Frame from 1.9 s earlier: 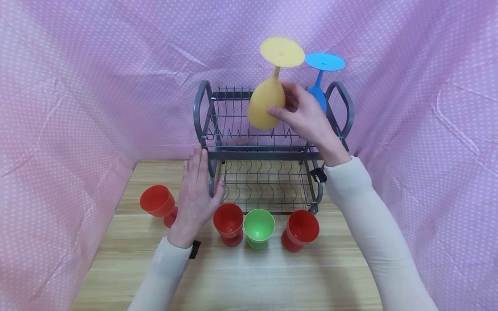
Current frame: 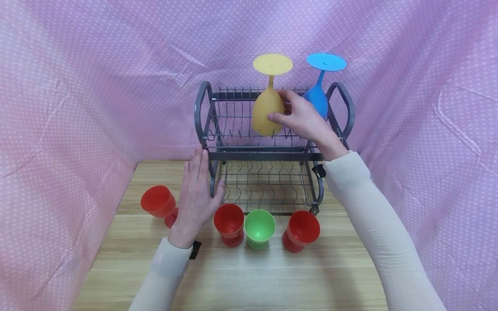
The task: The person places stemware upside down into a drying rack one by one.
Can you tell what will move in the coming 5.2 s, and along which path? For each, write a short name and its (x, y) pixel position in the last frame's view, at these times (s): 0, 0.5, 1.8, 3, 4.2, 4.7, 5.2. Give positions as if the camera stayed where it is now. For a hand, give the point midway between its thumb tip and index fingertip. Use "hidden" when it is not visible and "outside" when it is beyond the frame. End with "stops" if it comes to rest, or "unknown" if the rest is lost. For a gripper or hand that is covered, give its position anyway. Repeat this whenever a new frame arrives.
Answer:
right hand: (270, 102) (270, 101) (279, 92) (289, 119) (312, 182) (308, 202) (314, 212)

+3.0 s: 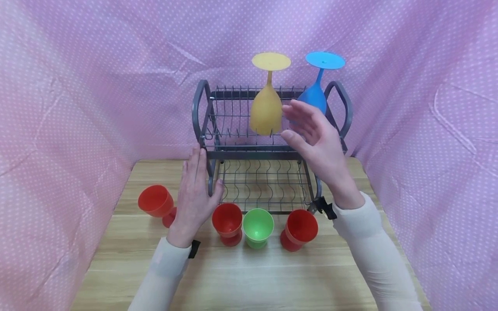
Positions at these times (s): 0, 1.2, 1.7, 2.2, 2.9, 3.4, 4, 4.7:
right hand: (287, 117) (309, 180) (306, 201) (311, 210) (311, 226) (307, 231) (304, 231) (308, 225)

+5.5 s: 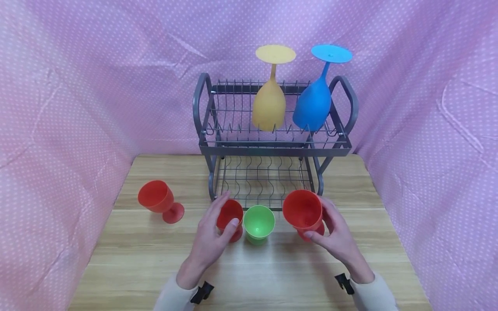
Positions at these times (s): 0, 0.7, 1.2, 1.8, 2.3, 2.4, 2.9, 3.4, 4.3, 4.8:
red plastic wine glass: (304, 214) (292, 214) (283, 216) (277, 218) (276, 218) (276, 218) (271, 210) (264, 198) (264, 194) (268, 196)
left hand: (232, 208) (240, 210) (248, 212) (255, 214) (259, 216) (260, 217) (251, 211) (237, 201) (233, 199) (238, 200)
right hand: (306, 215) (291, 217) (279, 221) (268, 227) (265, 228) (265, 227) (266, 223) (284, 221) (282, 213) (279, 207)

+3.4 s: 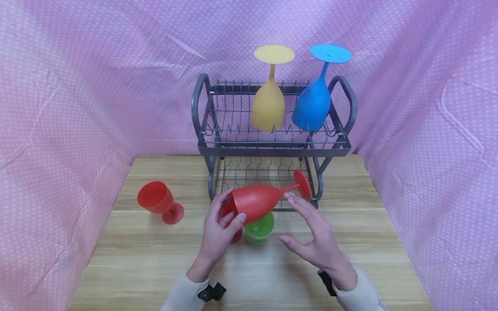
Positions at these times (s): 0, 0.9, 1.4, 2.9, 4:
red plastic wine glass: (264, 199) (263, 195) (267, 196) (271, 197) (286, 185)
left hand: (237, 202) (232, 200) (237, 201) (243, 205) (211, 181)
right hand: (283, 222) (282, 214) (279, 207) (276, 200) (292, 188)

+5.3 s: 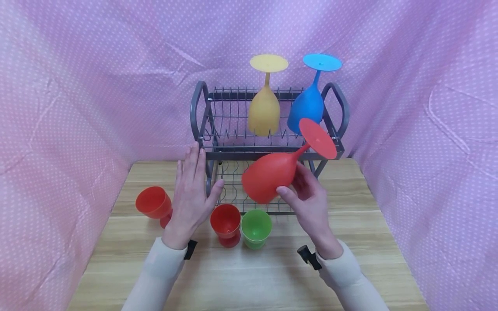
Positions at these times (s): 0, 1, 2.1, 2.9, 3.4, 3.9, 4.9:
red plastic wine glass: (276, 171) (257, 149) (245, 114) (231, 90) (224, 92) (221, 96) (219, 103)
right hand: (284, 174) (263, 149) (250, 115) (234, 92) (226, 93) (220, 96) (218, 102)

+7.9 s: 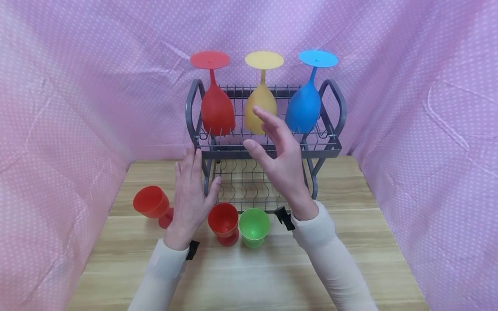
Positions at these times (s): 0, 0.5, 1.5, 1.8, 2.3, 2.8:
left hand: (206, 165) (203, 174) (214, 197) (217, 205) (215, 213) (211, 216)
right hand: (250, 126) (252, 150) (257, 190) (259, 197) (261, 206) (262, 219)

